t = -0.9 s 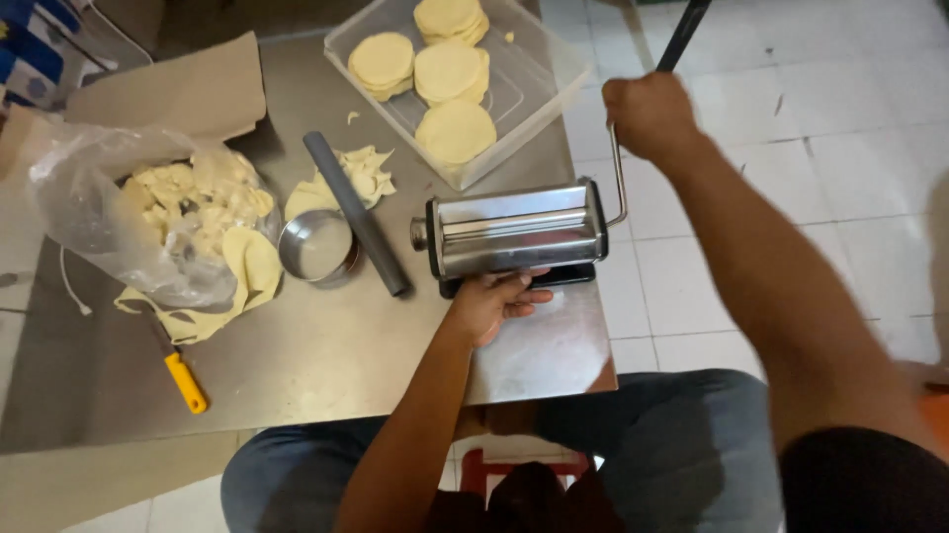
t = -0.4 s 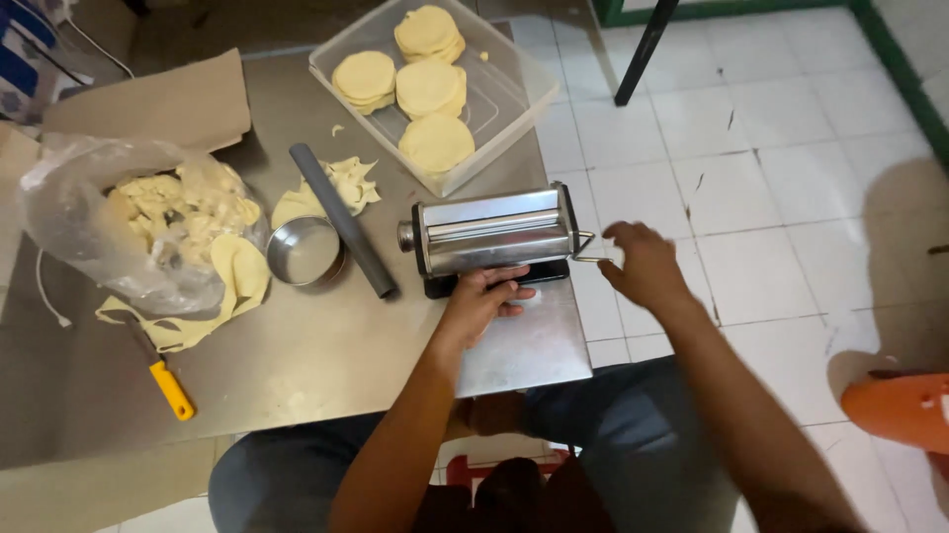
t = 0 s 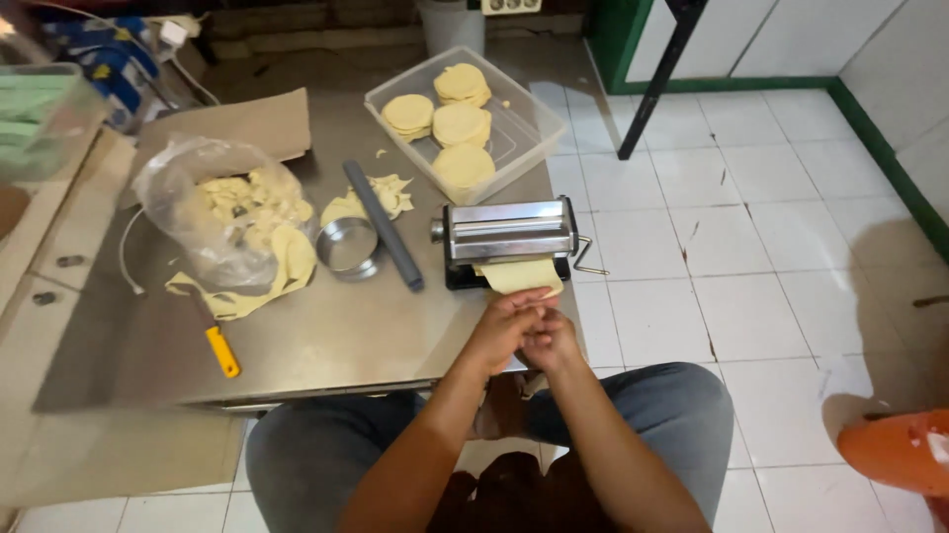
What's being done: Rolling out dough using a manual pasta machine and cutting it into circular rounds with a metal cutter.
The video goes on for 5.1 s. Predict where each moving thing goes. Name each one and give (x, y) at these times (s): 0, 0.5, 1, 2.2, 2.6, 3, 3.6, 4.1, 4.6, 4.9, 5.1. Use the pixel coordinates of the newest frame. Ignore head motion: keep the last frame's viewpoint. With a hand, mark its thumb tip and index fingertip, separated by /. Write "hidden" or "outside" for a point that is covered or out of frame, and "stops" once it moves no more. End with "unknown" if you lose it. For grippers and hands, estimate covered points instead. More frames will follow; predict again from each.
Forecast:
long dough sheet: (522, 277) (526, 298) (537, 331) (429, 348) (428, 344) (420, 344) stops
left hand: (542, 313)/(549, 289) (497, 334)/(516, 333) (476, 278)/(521, 273) (267, 393)/(309, 316) (261, 378)/(292, 316) (224, 356)/(212, 332) (460, 387)/(430, 330) (539, 402)/(515, 339) (529, 394)/(511, 335) (489, 354)/(477, 306) (374, 280)/(365, 258)
right hand: (537, 298)/(531, 298) (565, 291)/(539, 281) (582, 346)/(562, 335) (517, 315)/(500, 327) (513, 304)/(494, 322) (602, 314)/(580, 321) (657, 378)/(669, 368) stops

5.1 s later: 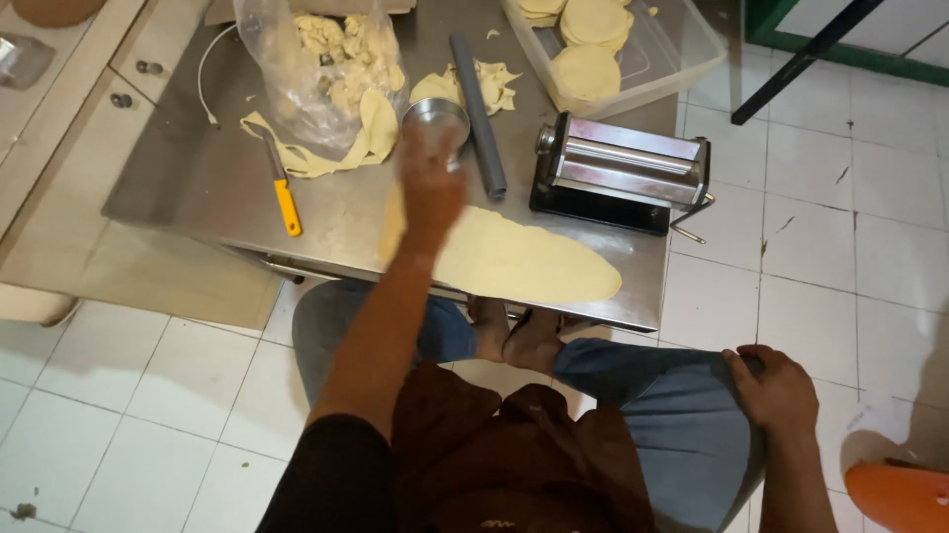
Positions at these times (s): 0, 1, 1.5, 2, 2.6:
round metal ring cutter: (436, 127) (420, 223) (424, 219) (415, 217) (408, 222)
left hand: (465, 168)/(463, 140) (401, 259)/(377, 197) (395, 248)/(368, 181) (321, 196)/(320, 166) (343, 186)/(343, 171)
right hand: (729, 352)/(740, 355) (442, 256)/(443, 242) (451, 250)/(444, 236) (379, 245)/(389, 185) (393, 257)/(373, 217)

